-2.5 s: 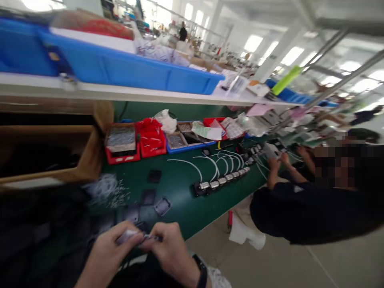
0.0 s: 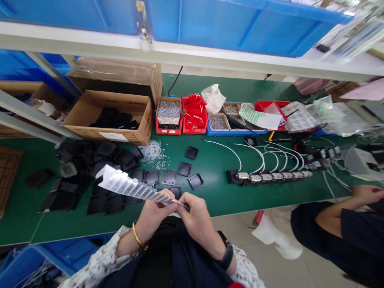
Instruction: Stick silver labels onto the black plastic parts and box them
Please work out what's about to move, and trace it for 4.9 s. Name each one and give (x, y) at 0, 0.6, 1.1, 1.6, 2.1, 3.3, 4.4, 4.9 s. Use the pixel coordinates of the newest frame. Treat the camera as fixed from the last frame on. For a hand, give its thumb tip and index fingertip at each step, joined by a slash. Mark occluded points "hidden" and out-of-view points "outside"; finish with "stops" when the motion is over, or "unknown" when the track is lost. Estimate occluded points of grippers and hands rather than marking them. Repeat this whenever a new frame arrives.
strip of silver labels: (137, 189) (142, 183) (181, 191) (189, 200) (175, 189) (162, 188) (158, 189) (153, 190)
left hand: (177, 204)/(174, 204) (174, 197)/(173, 202) (160, 178)/(160, 174) (174, 183)/(173, 183) (176, 183)/(177, 186) (161, 186)/(163, 186) (159, 185)/(160, 187) (159, 188)/(158, 191)
right hand: (176, 205)/(182, 214) (172, 205)/(175, 209) (202, 202)/(206, 208) (198, 204)/(200, 206) (175, 187)/(173, 188) (167, 184)/(166, 186) (161, 192)/(162, 188) (158, 193)/(159, 196)

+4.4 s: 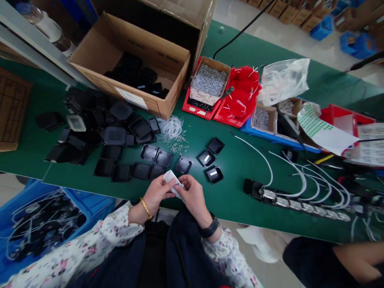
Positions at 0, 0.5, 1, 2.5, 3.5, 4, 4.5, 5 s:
strip of silver labels: (173, 182) (168, 184) (169, 187) (175, 202) (170, 205) (157, 200) (158, 202) (147, 201)
left hand: (177, 180)/(176, 180) (176, 185)/(173, 186) (169, 181)/(167, 182) (161, 192)/(161, 191) (152, 196)/(152, 196) (149, 193)/(148, 194) (141, 197)/(140, 196) (138, 195)/(137, 196)
right hand: (176, 187)/(178, 182) (173, 190)/(174, 194) (180, 179)/(178, 180) (183, 184)/(180, 182) (168, 178)/(168, 181) (158, 198)/(159, 200) (154, 172)/(155, 174) (150, 199)/(151, 200)

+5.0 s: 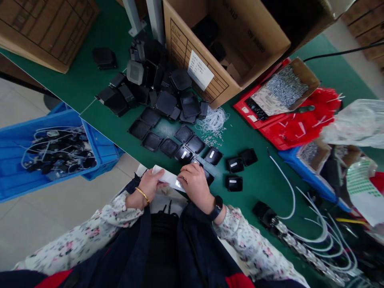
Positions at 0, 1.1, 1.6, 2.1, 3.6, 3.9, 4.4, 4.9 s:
strip of silver labels: (173, 181) (185, 175) (209, 170) (218, 176) (158, 143) (146, 153) (146, 152) (136, 149)
left hand: (165, 171)/(164, 171) (172, 158)/(171, 158) (217, 172)/(211, 169) (219, 169)/(217, 167) (167, 143)/(163, 145) (140, 137)/(140, 137) (138, 135)/(139, 136) (128, 137)/(130, 136)
right hand: (178, 180)/(178, 182) (188, 182)/(187, 169) (216, 171)/(215, 172) (224, 170)/(225, 167) (170, 148)/(166, 150) (188, 131)/(185, 131) (164, 132)/(165, 132) (167, 140)/(166, 140)

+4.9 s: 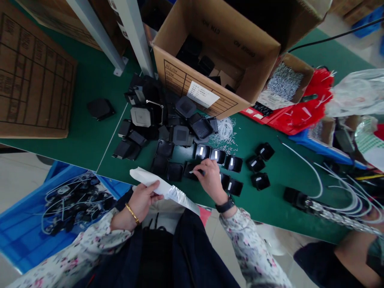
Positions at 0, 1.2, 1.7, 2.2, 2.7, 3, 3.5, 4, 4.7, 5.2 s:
strip of silver labels: (171, 193) (158, 192) (150, 191) (139, 190) (137, 189) (134, 188) (126, 181) (133, 185) (123, 185) (107, 185)
black plastic cover: (175, 171) (175, 171) (175, 171) (175, 171) (175, 171) (175, 171) (175, 171) (174, 168) (172, 164) (185, 182)
black plastic cover: (159, 164) (159, 164) (159, 164) (159, 164) (159, 164) (159, 164) (159, 164) (159, 164) (156, 165) (171, 156)
black plastic cover: (165, 149) (165, 149) (165, 149) (165, 149) (165, 149) (165, 149) (165, 149) (165, 149) (165, 149) (167, 136)
left hand: (159, 184)/(160, 182) (145, 183)/(147, 182) (138, 183)/(139, 181) (133, 182)/(134, 182) (120, 183)/(120, 183) (121, 179)/(122, 179) (137, 183)/(138, 181) (128, 181)/(130, 177) (120, 180)/(123, 178) unknown
right hand: (194, 171)/(193, 172) (174, 169)/(172, 171) (173, 170)/(170, 168) (148, 187)/(147, 189) (156, 165)/(156, 167) (142, 182)/(146, 167) (138, 184)/(136, 186) (160, 151)/(161, 152) (165, 166)/(154, 164) (174, 147)/(156, 146)

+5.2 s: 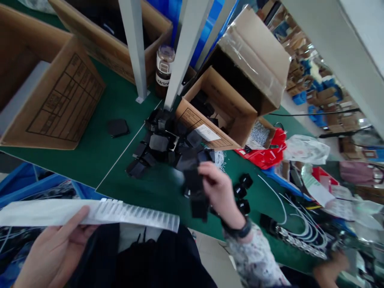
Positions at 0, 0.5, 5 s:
strip of silver labels: (127, 204) (115, 203) (161, 192)
right hand: (202, 177)/(193, 176) (229, 144)/(228, 141) (246, 190)/(246, 187)

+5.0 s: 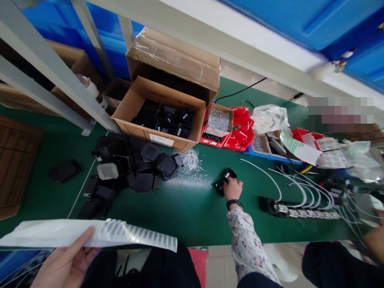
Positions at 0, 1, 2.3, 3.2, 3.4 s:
strip of silver labels: (99, 234) (51, 246) (25, 245) (39, 225) (66, 209)
black plastic cover: hidden hidden (190, 205) (183, 211) (183, 211)
black plastic cover: hidden hidden (110, 206) (95, 225) (100, 230)
left hand: (94, 232)/(88, 223) (63, 241)/(65, 224) (22, 238)/(16, 238) (45, 227)/(53, 220) (69, 207)/(77, 201)
right hand: (227, 183)/(227, 179) (124, 187)/(130, 166) (194, 201)/(198, 197) (84, 234)/(88, 218) (103, 237)/(105, 231)

